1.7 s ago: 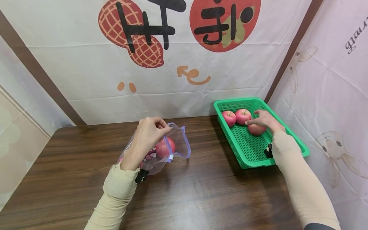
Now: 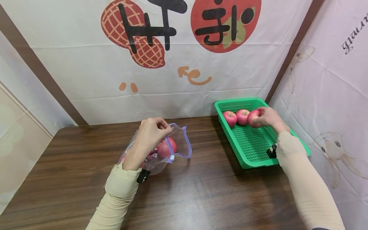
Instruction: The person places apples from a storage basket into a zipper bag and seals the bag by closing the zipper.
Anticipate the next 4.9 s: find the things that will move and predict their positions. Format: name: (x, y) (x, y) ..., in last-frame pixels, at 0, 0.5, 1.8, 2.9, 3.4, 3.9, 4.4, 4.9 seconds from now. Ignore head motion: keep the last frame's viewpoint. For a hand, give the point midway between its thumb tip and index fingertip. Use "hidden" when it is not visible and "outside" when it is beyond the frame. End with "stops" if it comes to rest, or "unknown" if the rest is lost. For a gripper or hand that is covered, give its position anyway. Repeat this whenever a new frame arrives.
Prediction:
red apple: (256, 119) (250, 112) (215, 109) (183, 134) (152, 162) stops
right hand: (248, 115) (242, 109) (208, 105) (175, 130) (168, 139) (186, 121) (205, 107) (214, 105)

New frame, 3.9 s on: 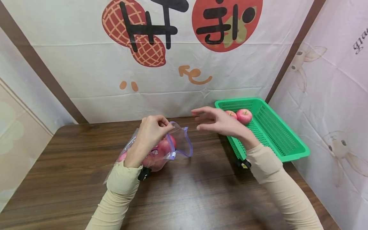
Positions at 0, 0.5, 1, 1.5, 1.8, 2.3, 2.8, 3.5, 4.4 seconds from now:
right hand: (187, 121) (206, 106) (215, 104) (220, 104) (222, 106) (226, 108) (233, 110) (236, 115) (239, 114)

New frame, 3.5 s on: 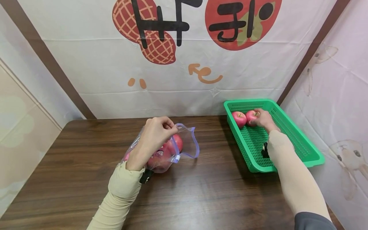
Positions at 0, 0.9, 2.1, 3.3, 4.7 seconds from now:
red apple: (253, 118) (255, 117) (256, 112) (245, 104) (220, 104)
right hand: (246, 116) (249, 115) (249, 109) (239, 101) (214, 103)

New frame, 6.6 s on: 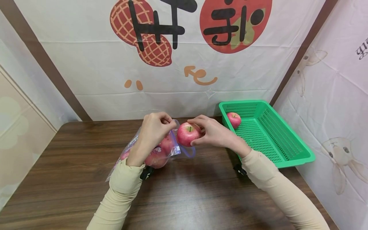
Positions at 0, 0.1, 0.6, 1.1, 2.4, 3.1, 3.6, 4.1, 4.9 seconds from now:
red apple: (188, 134) (188, 134) (186, 137) (181, 152) stops
right hand: (182, 133) (181, 133) (178, 136) (187, 127) (227, 108) (229, 112) (227, 115) (227, 116) (229, 117)

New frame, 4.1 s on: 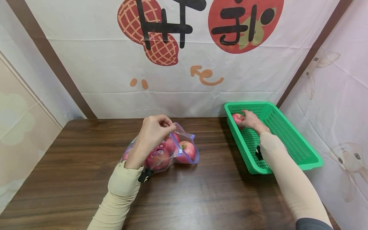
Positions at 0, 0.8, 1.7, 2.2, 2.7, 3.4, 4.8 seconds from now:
red apple: (239, 121) (242, 121) (246, 114) (239, 111) (228, 115) (204, 129) (177, 137)
left hand: (165, 127) (167, 128) (168, 129) (168, 129) (168, 128) (169, 127) (163, 117)
right hand: (232, 117) (235, 119) (239, 111) (232, 109) (221, 112) (197, 126) (171, 135)

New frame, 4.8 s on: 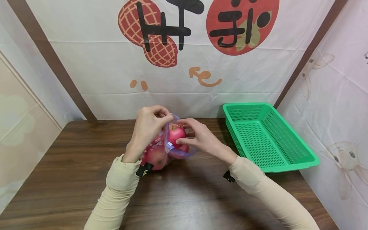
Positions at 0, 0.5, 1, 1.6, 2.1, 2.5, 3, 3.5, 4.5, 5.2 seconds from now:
clear zipper bag with purple seal: (162, 146) (162, 146) (162, 147) (165, 150) (155, 141) (155, 139) (168, 152) (172, 160) (167, 155) (168, 147)
left hand: (163, 117) (162, 117) (166, 119) (168, 129) (164, 155) (163, 153) (159, 140) (159, 133) (138, 132) (122, 129)
right hand: (170, 135) (169, 141) (167, 147) (168, 149) (166, 151) (166, 151) (163, 139) (164, 131) (177, 129) (193, 124)

